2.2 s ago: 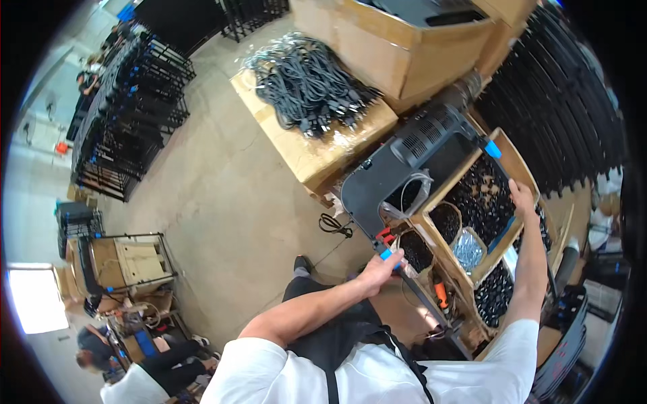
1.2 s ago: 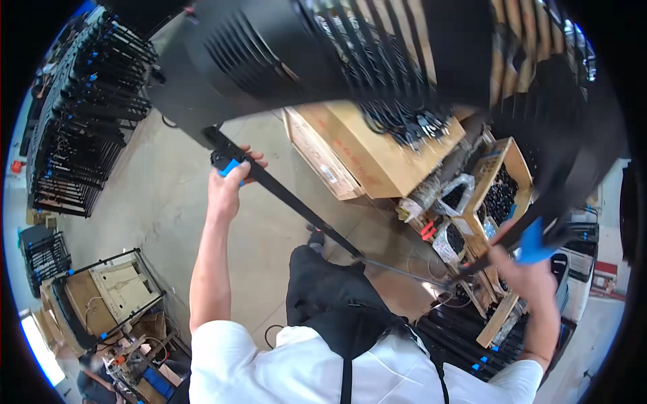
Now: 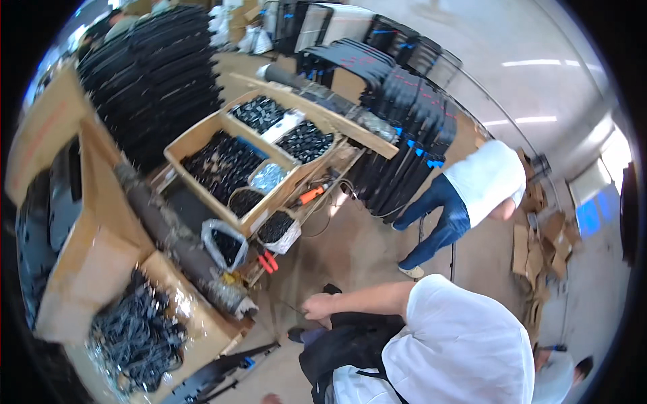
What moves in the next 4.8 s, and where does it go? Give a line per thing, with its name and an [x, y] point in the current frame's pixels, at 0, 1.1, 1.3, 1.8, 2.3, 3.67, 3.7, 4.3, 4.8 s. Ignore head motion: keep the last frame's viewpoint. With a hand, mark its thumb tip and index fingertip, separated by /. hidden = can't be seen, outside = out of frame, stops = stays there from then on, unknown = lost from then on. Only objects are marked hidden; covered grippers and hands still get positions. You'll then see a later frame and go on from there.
bare black metal frame with blue clips: [420, 167] [447, 144] [453, 141] [458, 144] [456, 141] [461, 61] [460, 53] [287, 97] [271, 150]
left hand: [271, 386]/[274, 386] [306, 254]/[305, 256] [315, 240]/[313, 243] [461, 132]/[457, 132] [467, 135]/[466, 138] [470, 67]/[469, 76] [462, 57]/[464, 68] [217, 221]/[226, 230] [195, 279]/[200, 286]
right hand: [314, 315]/[314, 311] [456, 131]/[447, 137] [456, 128]/[450, 132] [462, 139]/[456, 142] [450, 171]/[442, 163] [477, 124]/[462, 114] [479, 124]/[462, 113] [387, 79]/[386, 81] [349, 125]/[348, 129]

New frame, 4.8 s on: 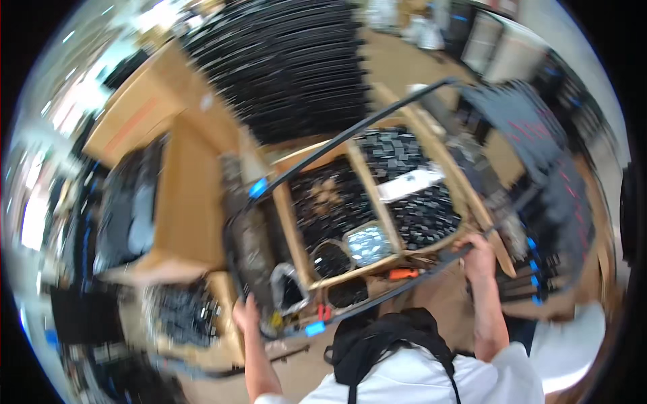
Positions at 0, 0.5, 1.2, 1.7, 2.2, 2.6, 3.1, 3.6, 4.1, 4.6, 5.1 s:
bare black metal frame with blue clips: [379, 212] [376, 236] [360, 233] [355, 231] stops
black power cord: hidden hidden hidden hidden [165, 323] [162, 350] [312, 361] [345, 355] [315, 392] [317, 382] [322, 375]
left hand: [250, 295]/[252, 301] [247, 297]/[239, 299] [248, 286]/[244, 283] [165, 311]/[166, 315] [164, 320]/[172, 326] [151, 348]/[159, 342] [317, 372]/[331, 372] [342, 384]/[350, 389] [291, 378]/[285, 366] [280, 357]/[296, 357] [296, 364]/[300, 361]
right hand: [471, 237]/[466, 241] [454, 260]/[450, 261] [438, 308]/[442, 313] [426, 308]/[435, 306] [414, 306]/[421, 303] [358, 322]/[361, 319] [309, 303]/[295, 316] [365, 213]/[359, 227] [321, 361]/[315, 372] [319, 395]/[324, 390] [332, 381]/[335, 380]

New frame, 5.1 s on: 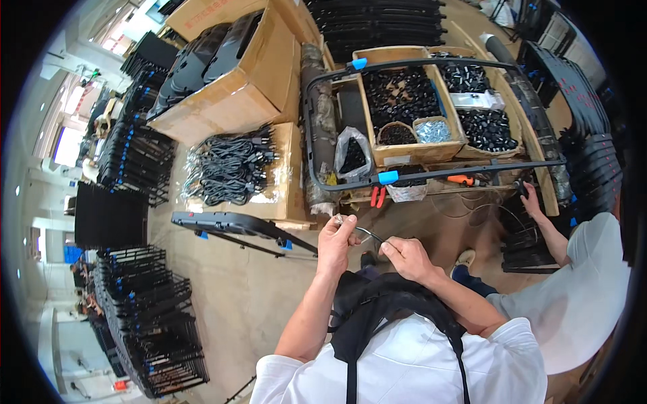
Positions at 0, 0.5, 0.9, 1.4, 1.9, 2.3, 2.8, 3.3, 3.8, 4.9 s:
black power cord: [374, 238] [360, 245] [360, 239] [357, 236] [355, 234] [358, 217] stops
left hand: [350, 217]/[354, 217] [348, 243]/[344, 234] [354, 239]/[356, 233] [346, 229]/[350, 229] [345, 219]/[346, 222] [349, 203]/[352, 205] [348, 198]/[354, 202] [346, 200]/[353, 204] [346, 201]/[352, 204] [358, 229]/[368, 234]
right hand: [385, 246]/[385, 252] [367, 243]/[364, 245] [368, 238]/[366, 241] [361, 232]/[360, 238] [357, 226]/[355, 227] [361, 214]/[361, 214] [360, 221]/[362, 225] [354, 223]/[359, 231] [352, 223]/[353, 230] [343, 184]/[353, 189]

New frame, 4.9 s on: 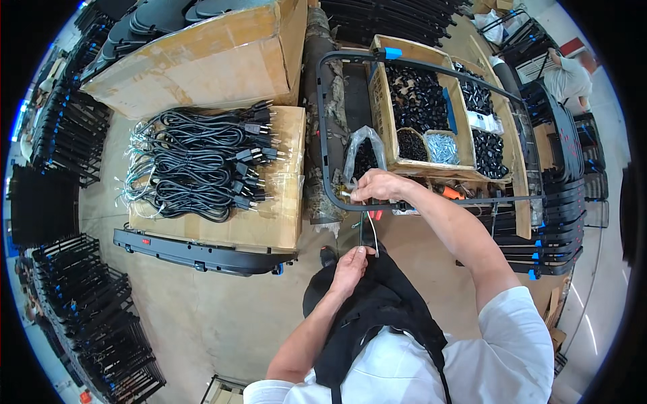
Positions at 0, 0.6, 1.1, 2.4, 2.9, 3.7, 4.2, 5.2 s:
black power cord: [364, 240] [358, 210] [355, 199] [360, 191] [361, 188] [356, 193] stops
left hand: [362, 249]/[373, 254] [359, 243]/[361, 238] [354, 220]/[362, 224] [362, 218]/[368, 220] [330, 243]/[347, 243] [367, 220]/[373, 217] [362, 217]/[368, 218] [362, 217]/[368, 216]
right hand: [352, 198]/[359, 202] [354, 142]/[351, 152] [350, 168]/[360, 180] [353, 145]/[354, 155] [360, 133]/[360, 142] [341, 170]/[347, 179] [367, 163]/[365, 165] [376, 200]/[377, 198]

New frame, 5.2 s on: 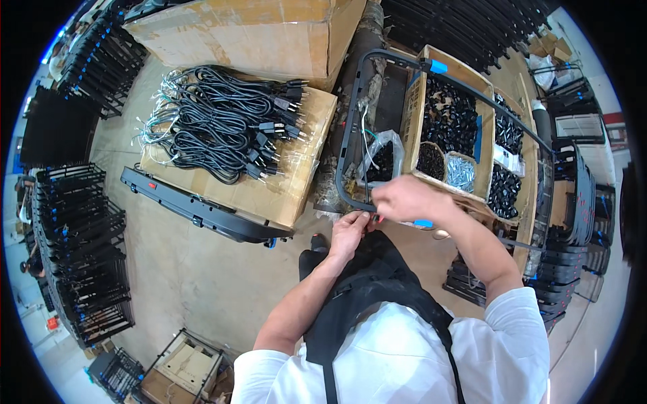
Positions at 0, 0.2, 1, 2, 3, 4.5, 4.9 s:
black power cord: [367, 194] [364, 191] [362, 201] [365, 206] [356, 216] [359, 215] [364, 220]
red-handled pliers: [378, 211] [378, 211] [378, 211] [378, 211] [378, 211] hidden [373, 255]
small black cord clip: hidden hidden [367, 224] [358, 220] [356, 217] [351, 224] [355, 224]
left hand: [365, 216]/[370, 217] [360, 215]/[364, 216] [360, 213]/[363, 222] [357, 218]/[357, 225] [355, 220]/[358, 220] [351, 227]/[355, 230] [353, 226]/[357, 228]
right hand: [381, 204]/[383, 203] [359, 227]/[361, 220] [370, 233]/[368, 231] [368, 224]/[360, 223] [364, 220]/[362, 212] [367, 212]/[374, 217] [365, 264]/[371, 252]

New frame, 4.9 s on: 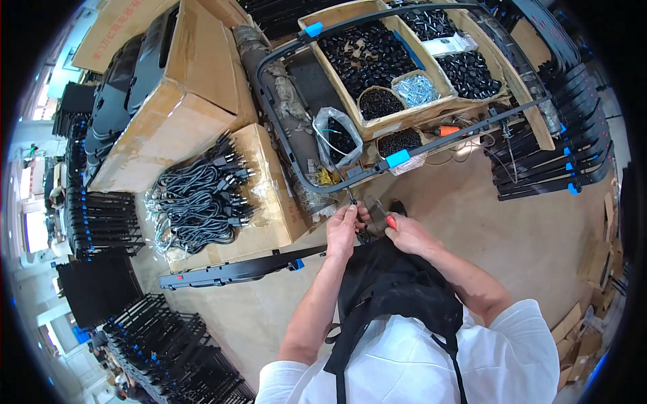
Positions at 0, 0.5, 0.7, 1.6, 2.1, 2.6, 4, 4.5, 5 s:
red-handled pliers: [388, 219] [373, 220] [378, 226] [356, 216] [366, 214] [392, 201] hidden hidden hidden
pneumatic screwdriver with air hose: [505, 127] [505, 127] [505, 127] [505, 127] [505, 127] [505, 127] [482, 112] [577, 116] [577, 107]
left hand: [352, 206]/[360, 205] [348, 208]/[354, 206] [346, 208]/[349, 204] [338, 156]/[330, 164] [338, 156]/[331, 165] [340, 154]/[333, 163] [461, 78]/[461, 76] [578, 102]/[578, 109] [575, 91]/[573, 94]
right hand: [388, 231]/[389, 217] [388, 237]/[373, 201] [390, 241]/[372, 200] [361, 233]/[355, 199] [371, 233]/[356, 199] [391, 212]/[398, 209] [480, 126]/[482, 124] [573, 128]/[571, 132] [570, 103]/[573, 117]

